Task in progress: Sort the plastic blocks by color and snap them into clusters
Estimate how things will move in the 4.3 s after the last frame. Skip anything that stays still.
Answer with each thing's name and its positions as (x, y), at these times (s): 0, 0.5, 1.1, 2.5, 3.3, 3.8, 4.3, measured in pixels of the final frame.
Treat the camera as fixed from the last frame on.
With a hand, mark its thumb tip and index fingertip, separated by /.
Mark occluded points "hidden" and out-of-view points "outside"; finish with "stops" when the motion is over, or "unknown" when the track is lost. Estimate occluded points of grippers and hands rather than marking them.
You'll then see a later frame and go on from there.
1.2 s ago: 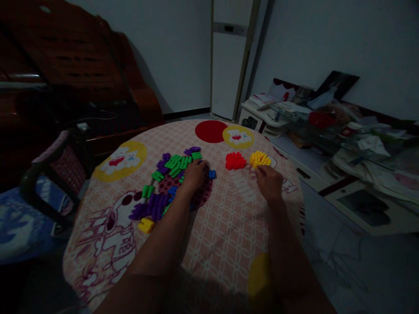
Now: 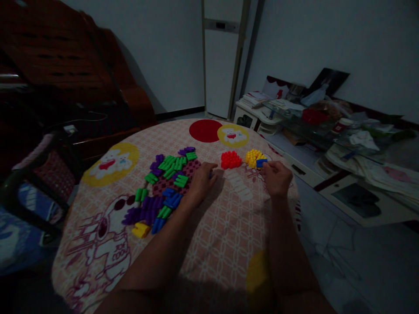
blue plastic block: (261, 162) (276, 178) hidden hidden hidden hidden hidden
blue plastic block: hidden hidden hidden (208, 195) (224, 188) (223, 190) (251, 174)
green plastic block: (181, 181) (181, 181) (181, 181) (181, 181) (194, 179) stops
left hand: (216, 175)/(218, 168) (211, 172)/(212, 167) (160, 170)/(159, 169) (171, 175)/(173, 171) (193, 185)/(200, 177) stops
right hand: (262, 164)/(261, 168) (280, 174)/(280, 177) (258, 167)/(256, 171) (208, 199)/(204, 195) (220, 192)/(219, 183) (219, 197)/(217, 185) (251, 177)/(248, 169)

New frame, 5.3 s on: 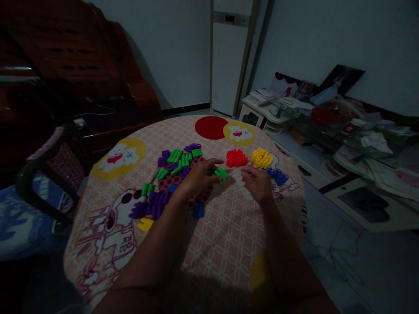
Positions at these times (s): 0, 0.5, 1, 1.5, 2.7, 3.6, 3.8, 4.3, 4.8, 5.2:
green plastic block: (221, 174) (229, 182) (223, 189) (213, 187) stops
left hand: (219, 179)/(223, 163) (229, 185)/(233, 167) (174, 165)/(174, 159) (186, 187)/(188, 183) (187, 184)/(190, 175) (191, 182)/(191, 174) (192, 182)/(192, 174) (193, 182)/(192, 175) (187, 179)/(188, 172) (189, 188)/(192, 180)
right hand: (244, 173)/(241, 172) (229, 182)/(227, 178) (225, 187)/(224, 184) (223, 187)/(221, 185) (277, 177)/(275, 174) (268, 169)/(275, 164) (264, 170)/(272, 168) (264, 171)/(270, 168) (266, 170)/(271, 171) (245, 171)/(243, 173)

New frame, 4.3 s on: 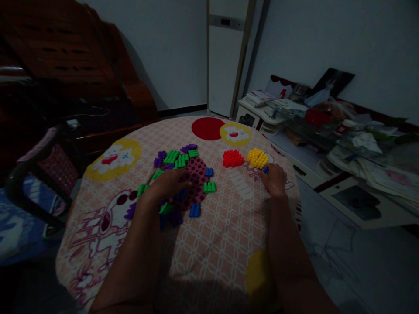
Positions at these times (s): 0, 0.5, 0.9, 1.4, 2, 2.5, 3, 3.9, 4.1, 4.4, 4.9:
blue plastic block: (195, 210) (195, 210) (195, 210) (195, 210) (195, 210) (195, 210) (195, 210) (200, 214) (209, 204) (217, 199) (269, 181)
blue plastic block: hidden (180, 194) (180, 194) (192, 188) (222, 178) (287, 178) (280, 182) hidden hidden hidden hidden
left hand: (189, 183)/(189, 176) (183, 180)/(185, 173) (185, 188)/(189, 181) (190, 190)/(189, 185) (218, 185)/(214, 183) (198, 199)/(202, 188) (198, 193)/(200, 188) (200, 211)/(205, 208) (209, 202)/(209, 199) (219, 196)/(216, 189) (201, 187)/(202, 184)
right hand: (260, 171)/(266, 168) (262, 170)/(267, 171) (241, 171)/(239, 173) (225, 180)/(223, 184) (224, 177)/(224, 178) (289, 177)/(290, 179) (279, 184)/(275, 181) (228, 198)/(228, 199) (210, 208)/(207, 199) (218, 200)/(218, 194) (270, 180)/(270, 179)

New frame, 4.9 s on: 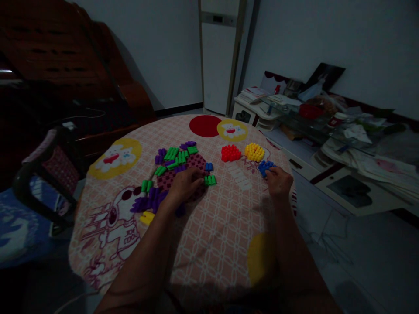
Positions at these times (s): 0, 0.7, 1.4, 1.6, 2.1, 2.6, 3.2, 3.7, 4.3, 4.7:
blue plastic block: (209, 167) (209, 167) (209, 167) (209, 167) (209, 167) (210, 172) (211, 175) (227, 181) (263, 169) (264, 171)
left hand: (201, 180)/(202, 177) (199, 179)/(201, 177) (192, 177)/(191, 174) (189, 177)/(190, 174) (177, 167)/(181, 161) (211, 176)/(213, 174) (209, 181)/(214, 173) (231, 184)/(229, 180) (226, 184)/(230, 181) (223, 182)/(228, 181)
right hand: (267, 172)/(267, 171) (265, 171)/(266, 171) (265, 172)/(267, 174) (263, 171)/(265, 172) (240, 182)/(239, 184) (240, 183)/(238, 184) (236, 183)/(233, 184) (232, 183)/(229, 183) (259, 171)/(259, 172) (262, 172)/(264, 171)

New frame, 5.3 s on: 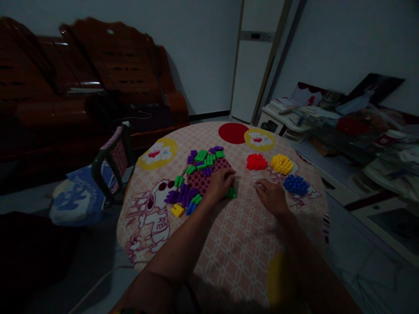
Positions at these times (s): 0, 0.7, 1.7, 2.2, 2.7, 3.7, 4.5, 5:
green plastic block: (220, 154) (220, 154) (220, 154) (220, 154) (228, 180) hidden hidden hidden
green plastic block: hidden hidden hidden hidden hidden (228, 175) (265, 174) (264, 175)
green plastic block: hidden hidden hidden hidden hidden hidden (219, 177) (225, 170)
bunch of green blocks: (206, 158) (207, 159) (207, 178) (207, 178) (207, 178) hidden hidden hidden
purple plastic block: (217, 149) (217, 149) (217, 149) (216, 163) (209, 164) stops
left hand: (231, 176)/(235, 174) (208, 152)/(202, 142) (218, 151)/(219, 145) (215, 165)/(217, 166) (196, 170)/(198, 168) (222, 175)/(223, 172) (217, 181)/(218, 174) (225, 174)/(226, 161)
right hand: (257, 186)/(255, 186) (239, 178)/(237, 182) (240, 179)/(238, 182) (239, 179)/(236, 181) (231, 181)/(233, 182) (238, 180)/(236, 182) (267, 174)/(266, 178) (264, 173)/(263, 173)

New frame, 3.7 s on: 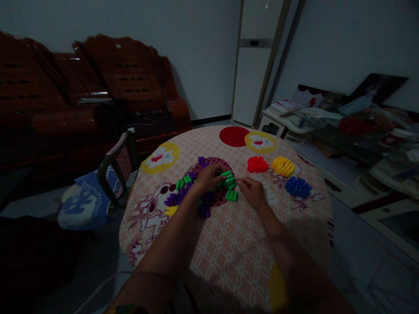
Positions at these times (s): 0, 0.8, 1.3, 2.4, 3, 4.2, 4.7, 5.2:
green plastic block: (228, 177) (266, 176) stops
green plastic block: hidden (219, 179) (225, 172) (237, 181) (274, 172) (271, 179) hidden hidden
green plastic block: hidden hidden hidden hidden (228, 182) (234, 188) (266, 178) (266, 178)
left hand: (223, 177)/(224, 175) (218, 184)/(219, 177) (226, 176)/(226, 163) (234, 185)/(238, 174) (229, 178)/(229, 170) (236, 187)/(238, 176) (220, 169)/(219, 166) (204, 177)/(205, 174)
right hand: (238, 183)/(236, 184) (267, 176)/(267, 180) (265, 175)/(264, 175) (243, 180)/(244, 185) (278, 173)/(277, 176) (237, 187)/(237, 190) (265, 178)/(265, 182) (266, 180)/(266, 181)

